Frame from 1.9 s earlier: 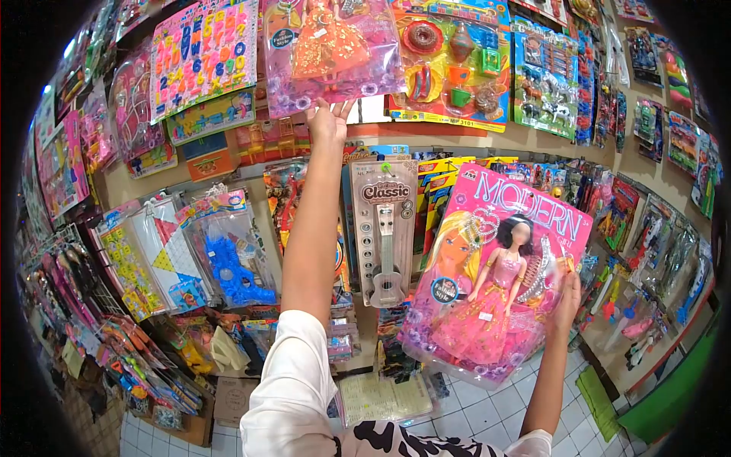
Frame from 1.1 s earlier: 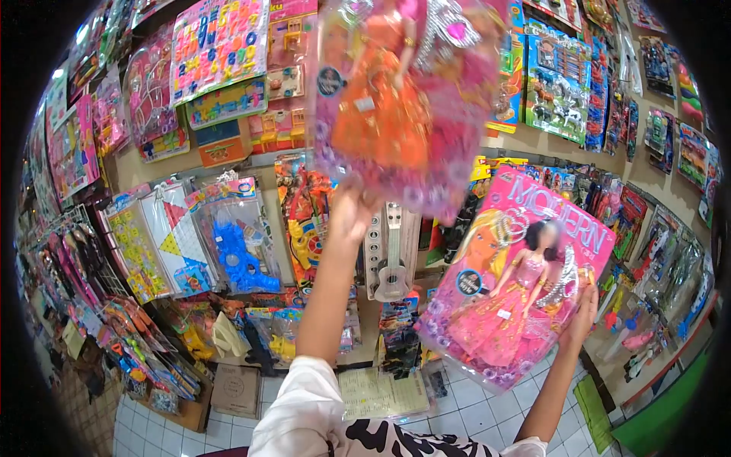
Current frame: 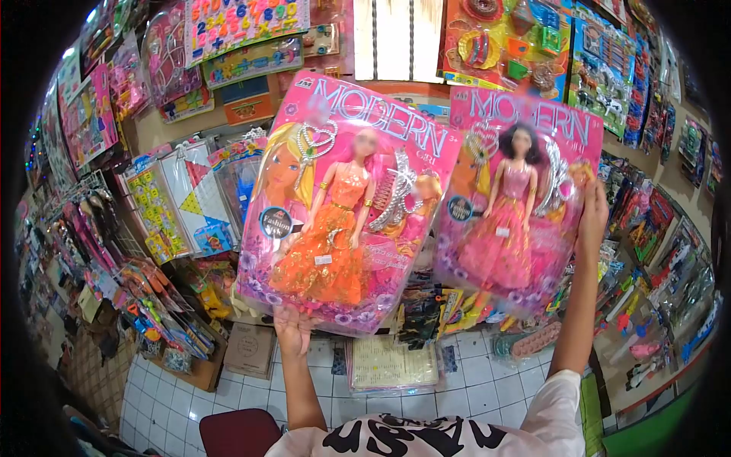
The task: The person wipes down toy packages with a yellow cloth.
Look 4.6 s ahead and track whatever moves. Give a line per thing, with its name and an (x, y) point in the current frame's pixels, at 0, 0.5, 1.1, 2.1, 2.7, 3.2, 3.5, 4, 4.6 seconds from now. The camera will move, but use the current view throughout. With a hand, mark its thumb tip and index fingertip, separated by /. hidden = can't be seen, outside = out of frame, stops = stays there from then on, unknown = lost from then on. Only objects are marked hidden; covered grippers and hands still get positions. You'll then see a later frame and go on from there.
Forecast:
orange-dress doll package: (346, 203) (260, 223) (205, 272) (230, 250) (225, 246) (261, 256) (301, 249) (359, 261) (402, 303)
pink-dress doll package: (516, 200) (467, 41) outside (383, 4) (383, 8) (362, 27) stops
left hand: (292, 310)/(285, 298) (236, 324)/(225, 312) (212, 331)/(203, 325) (213, 300)/(206, 295) (210, 292)/(205, 289) (224, 315)/(219, 305) (247, 314)/(242, 302) (302, 328)/(302, 319) (266, 313)/(294, 296)
right hand: (592, 181)/(583, 173) (550, 4)/(538, 2) outside outside outside (393, 11)/outside (337, 99)/(352, 72) (352, 356)/(378, 323) (417, 390)/(437, 353)

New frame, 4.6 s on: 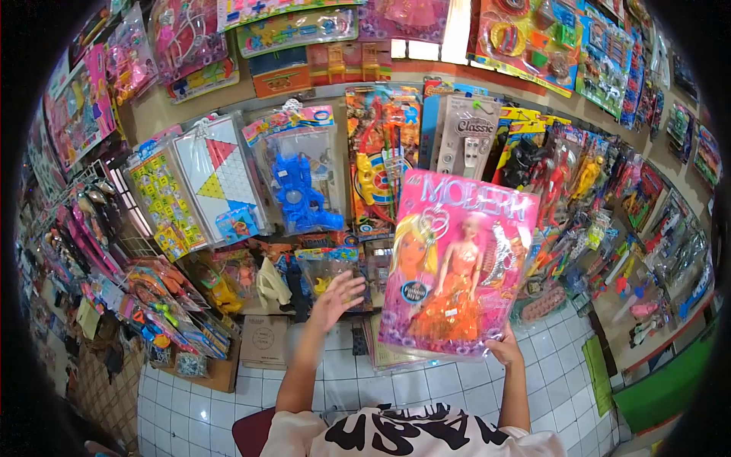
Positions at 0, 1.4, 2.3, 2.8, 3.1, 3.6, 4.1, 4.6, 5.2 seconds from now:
orange-dress doll package: (458, 265) (383, 335) (330, 318) (326, 339) (316, 369) (295, 408) (297, 407) (290, 406) (290, 406)
yellow cloth: (272, 282) (272, 282) (272, 282) (272, 282) (272, 282) (272, 282) (272, 282) (272, 282) (238, 313)
left hand: (332, 291)/(353, 271) (300, 330)/(312, 328) (290, 323)/(285, 317) (281, 337)/(281, 326) (277, 356)/(278, 352) (263, 386)/(266, 380) (261, 387)/(266, 383) (266, 310)/(244, 292) (224, 301)/(229, 297)
right hand: (484, 344)/(493, 309) (442, 370)/(450, 348) (386, 343)/(396, 331) (365, 374)/(381, 368) (358, 392)/(372, 388) (339, 430)/(349, 423) (355, 425)/(359, 420) (314, 395)/(323, 386) (316, 400)/(321, 391)

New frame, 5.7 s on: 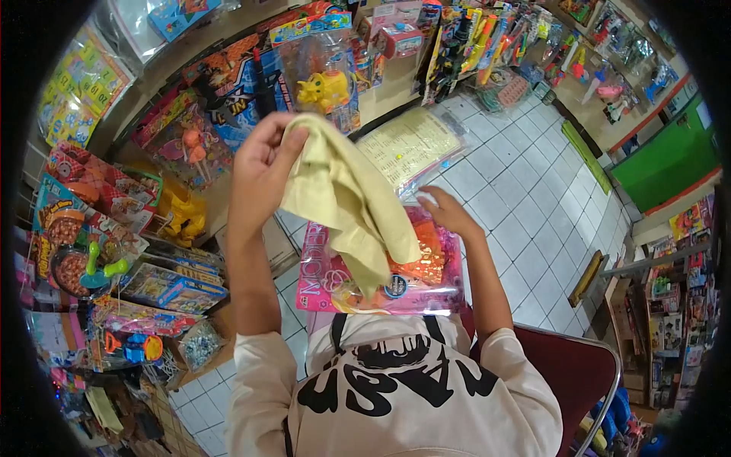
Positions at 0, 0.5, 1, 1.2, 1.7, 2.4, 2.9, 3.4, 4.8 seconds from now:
yellow cloth: (343, 197) (340, 219) (339, 227) (337, 225) (350, 217) (400, 228) (404, 244) (417, 241) (407, 235)
left hand: (302, 130)/(307, 124) (285, 180)/(290, 174) (286, 191)/(288, 186) (287, 192)/(288, 187) (329, 171)/(333, 163) (300, 201)/(297, 194) (349, 241)/(346, 225) (299, 237)/(298, 227) (299, 250)/(308, 240)
right hand: (421, 199)/(421, 189) (423, 194)/(422, 197) (420, 196)/(425, 206) (426, 193)/(423, 204) (391, 231)/(385, 209) (510, 204)/(500, 197) (400, 251)/(398, 218) (378, 231)/(367, 193) (347, 189)/(341, 183)

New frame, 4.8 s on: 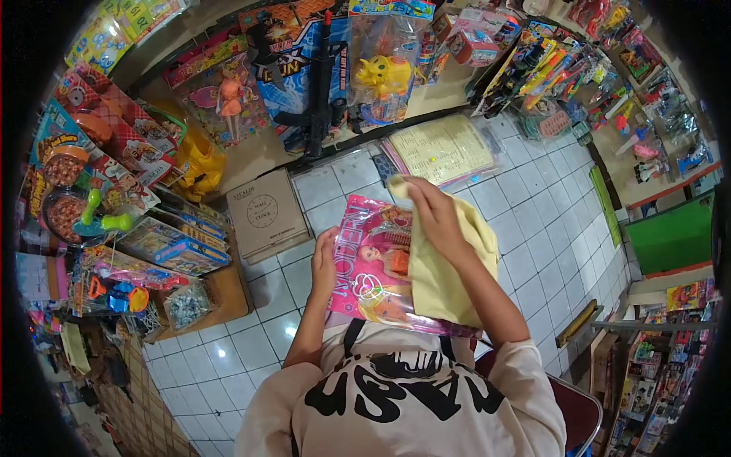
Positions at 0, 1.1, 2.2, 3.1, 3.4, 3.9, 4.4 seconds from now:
orange-dress doll package: (400, 268) (391, 281) (399, 280) hidden hidden (396, 284) (392, 284)
yellow cloth: (453, 257) (440, 257) (445, 255) (437, 258) (441, 260) (433, 267) (432, 262)
left hand: (326, 239)/(337, 230) (337, 257)/(327, 236) (363, 281)/(335, 255) unknown
right hand: (407, 194)/(400, 185) (352, 215)/(349, 211) (383, 234)/(387, 203) (374, 240)/(378, 204) (378, 250)/(375, 228) (382, 271)/(371, 258) (350, 258)/(355, 251)

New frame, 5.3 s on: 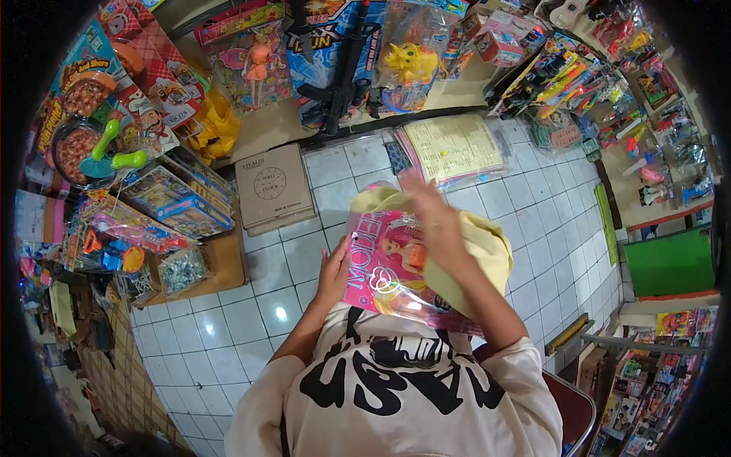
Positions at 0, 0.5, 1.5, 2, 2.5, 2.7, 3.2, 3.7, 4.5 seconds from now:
yellow cloth: (463, 246) (438, 256) (446, 273) (443, 269) (442, 277) (453, 282) (435, 272) (451, 280) (438, 289)
left hand: (349, 257)/(350, 235) (350, 259)/(350, 238) (348, 270)/(334, 247) (338, 269)/(331, 249) stops
right hand: (416, 202)/(402, 184) (371, 293)/(369, 280) (384, 300)/(370, 288) (369, 280)/(367, 270) (397, 308)/(378, 297) (424, 265)/(405, 246) (375, 300)/(367, 281) (422, 334)/(406, 326) (387, 330)/(377, 317)

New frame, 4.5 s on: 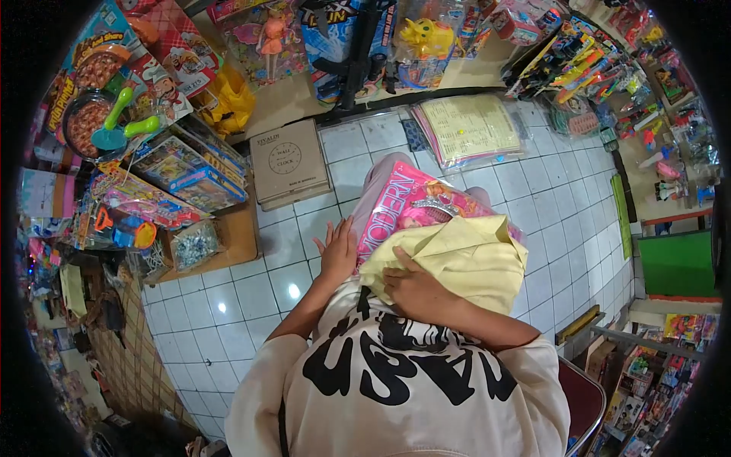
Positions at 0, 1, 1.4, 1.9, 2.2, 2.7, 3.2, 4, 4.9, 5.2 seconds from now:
yellow cloth: (453, 260) (471, 245) (468, 239) (469, 243) (476, 246) (480, 233) (484, 243) (484, 246) (502, 248) (485, 248)
right hand: (399, 302)/(390, 287) (410, 229)/(406, 203) (397, 230)/(393, 198) (410, 210)/(407, 199) (443, 193)/(442, 188) (452, 183)/(448, 170) (433, 289)/(420, 271) (439, 262)/(429, 243) (503, 211)/(500, 190) (443, 224)/(444, 197)

